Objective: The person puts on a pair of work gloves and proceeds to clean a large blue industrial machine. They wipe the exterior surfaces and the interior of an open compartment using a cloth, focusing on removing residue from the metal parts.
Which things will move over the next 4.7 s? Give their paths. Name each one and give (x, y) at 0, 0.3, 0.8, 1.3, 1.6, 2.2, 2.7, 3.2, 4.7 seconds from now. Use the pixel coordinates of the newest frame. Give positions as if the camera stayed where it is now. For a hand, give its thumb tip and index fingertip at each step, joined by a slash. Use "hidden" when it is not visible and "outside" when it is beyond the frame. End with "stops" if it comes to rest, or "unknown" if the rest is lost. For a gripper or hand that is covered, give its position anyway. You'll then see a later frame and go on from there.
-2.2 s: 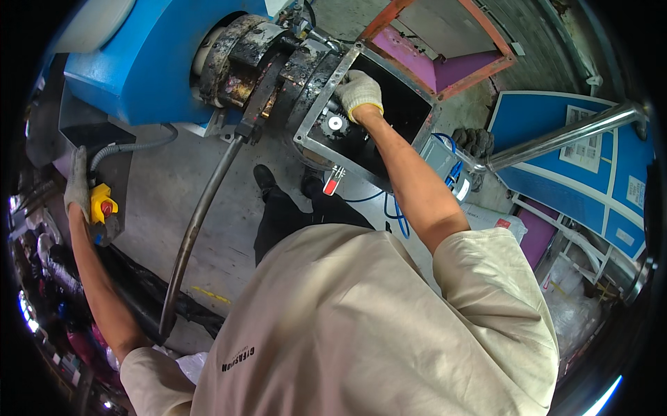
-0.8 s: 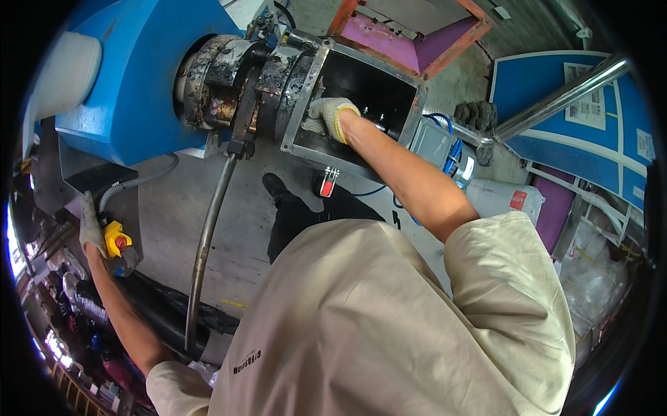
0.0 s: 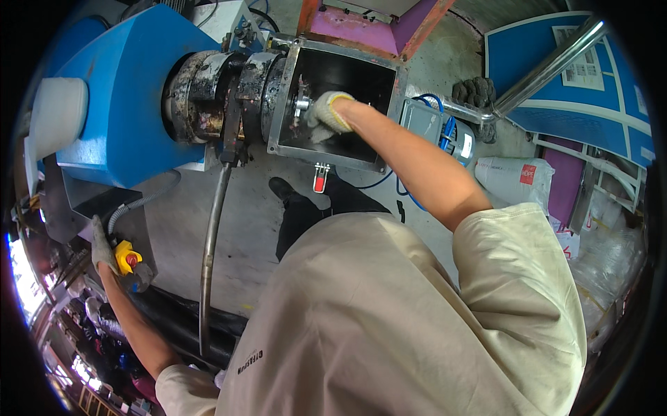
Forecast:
left hand: (96, 217)/(107, 221) (97, 221)/(105, 224) (98, 223)/(106, 225) (96, 217)/(109, 222) (96, 222)/(107, 225) (94, 216)/(108, 220) (97, 218)/(111, 227) (89, 215)/(107, 222) (76, 231)/(93, 226)
right hand: (306, 126)/(302, 123) (288, 139)/(290, 138) (308, 132)/(302, 130) (326, 111)/(328, 107) (324, 96)/(323, 94) (300, 140)/(299, 140) (310, 144)/(296, 143) (348, 115)/(344, 99) (351, 194)/(356, 194)

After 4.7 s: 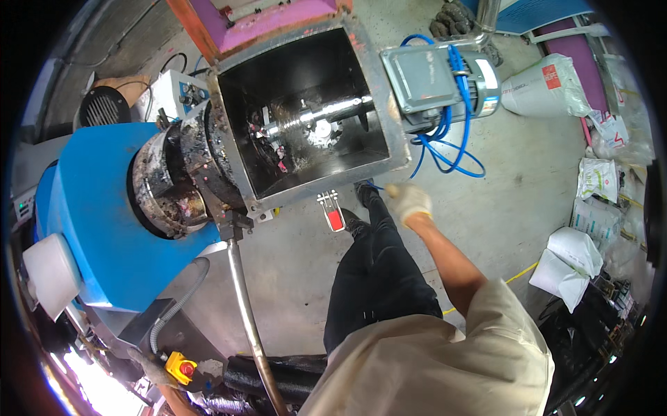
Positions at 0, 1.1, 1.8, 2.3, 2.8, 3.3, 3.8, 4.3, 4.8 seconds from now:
left hand: (128, 350)/(145, 338) (144, 351)/(154, 337) (139, 345)/(157, 342) (143, 346)/(160, 341) (141, 348)/(150, 342) (142, 344)/(158, 341) (132, 337)/(148, 330) (136, 341)/(151, 335) (132, 340)/(130, 340)
right hand: (392, 197)/(397, 194) (274, 109)/(277, 107) (295, 134)/(298, 138) (295, 130)/(297, 137) (293, 145)/(301, 144) (283, 107)/(295, 117) (281, 129)/(286, 129) (281, 113)/(292, 110) (180, 67)/(192, 82)

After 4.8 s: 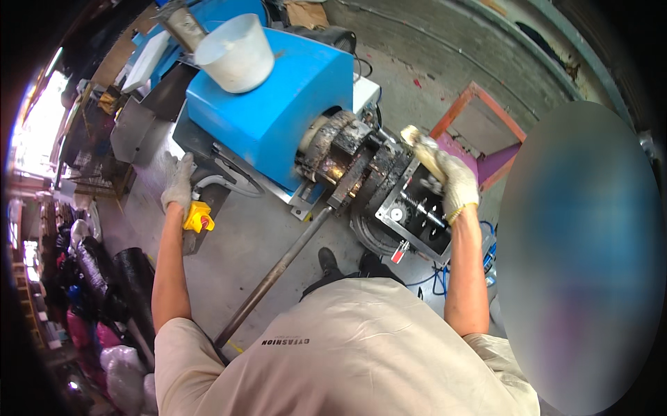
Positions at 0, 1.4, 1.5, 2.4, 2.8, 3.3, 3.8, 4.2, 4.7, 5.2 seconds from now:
wooden-handled brush: (425, 152) (286, 72) stops
small grey cleaning cloth: hidden hidden hidden hidden (435, 181) (394, 187) (396, 187) (398, 186) (400, 185) (375, 221)
left hand: (188, 158)/(172, 154) (235, 92)/(237, 87) (238, 90)/(240, 86) (232, 49)/(227, 40) (254, 111)/(248, 89) (281, 120)/(282, 101) (277, 128)/(266, 93) (288, 133)/(273, 93) (282, 128)/(275, 90) (277, 130)/(273, 92)
right hand: (442, 154)/(432, 158) (256, 65)/(251, 64) (262, 67)/(260, 65) outside (431, 164)/(429, 165) (401, 189)/(399, 186) (385, 184)/(380, 188) (390, 188)/(383, 190) (401, 184)/(402, 184) (380, 233)/(381, 229)

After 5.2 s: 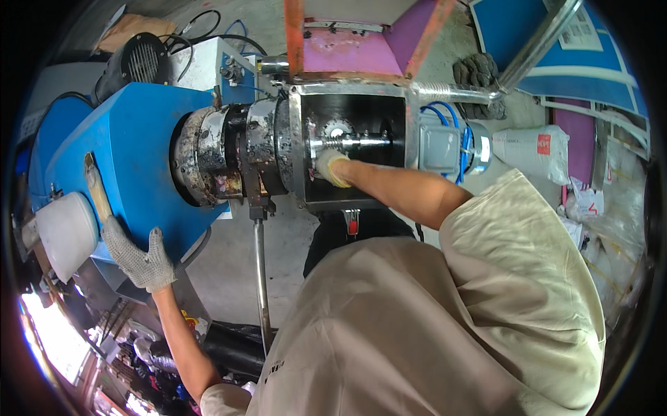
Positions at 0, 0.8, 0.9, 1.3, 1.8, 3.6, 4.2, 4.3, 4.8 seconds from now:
small grey cleaning cloth: (318, 166) (322, 172) (319, 170) (323, 159) (328, 148) (314, 164) (315, 162) (314, 159) (309, 123)
right hand: (331, 175)/(330, 169) (319, 169)/(308, 159) (322, 163)/(310, 151) (334, 148)/(333, 134) (329, 150)/(329, 133) (313, 168)/(315, 154) (313, 158)/(316, 151) (313, 161)/(315, 151) (306, 123)/(311, 124)

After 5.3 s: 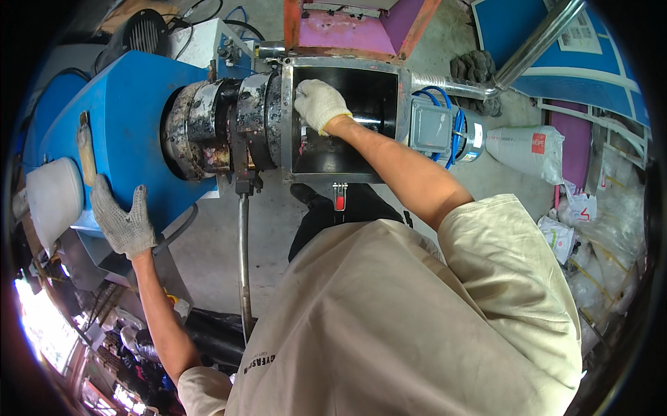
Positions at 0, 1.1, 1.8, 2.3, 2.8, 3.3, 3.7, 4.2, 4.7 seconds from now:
small grey cleaning cloth: hidden hidden hidden (331, 125) (313, 155) (312, 144) (321, 94) (318, 110) (315, 125)
right hand: (302, 98)/(302, 96) (334, 90)/(336, 90) (319, 105)/(317, 102) (336, 134)/(337, 126) (313, 151)/(323, 140) (307, 133)/(313, 132) (318, 84)/(317, 88) (305, 107)/(312, 105) (304, 118)/(315, 118)

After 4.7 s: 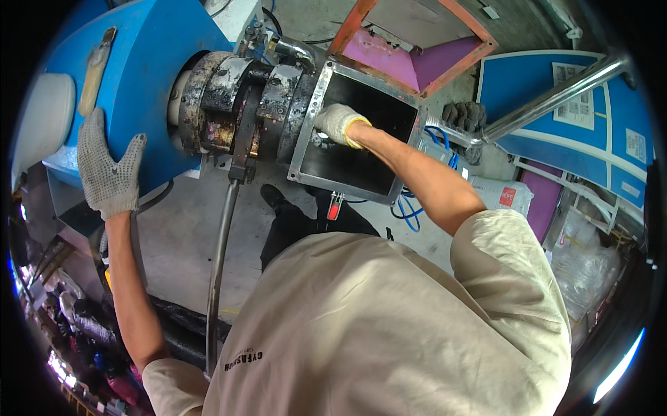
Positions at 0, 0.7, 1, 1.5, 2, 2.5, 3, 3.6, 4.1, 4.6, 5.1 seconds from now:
wooden-handled brush: (96, 73) (96, 73) (96, 73) (96, 73) (96, 73) (96, 73) (96, 73) (96, 73) (93, 88) (93, 81) hidden
small grey cleaning cloth: (321, 130) (340, 102) hidden hidden hidden hidden (320, 136) hidden hidden hidden hidden
left hand: (134, 132)/(97, 108) (132, 127)/(92, 103) (141, 134)/(98, 108) (136, 131)/(98, 106) (136, 133)/(99, 107) (133, 132)/(100, 108) (133, 131)/(99, 106) (137, 133)/(101, 112) (126, 120)/(111, 105) stops
right hand: (314, 120)/(322, 123) (336, 79)/(338, 83) (322, 112)/(327, 108) (321, 109)/(322, 108) (327, 117)/(327, 111) (320, 101)/(329, 101) (321, 126)/(320, 121) (333, 102)/(330, 97) (88, 94)/(95, 67) (81, 83)/(101, 47) (137, 35)/outside

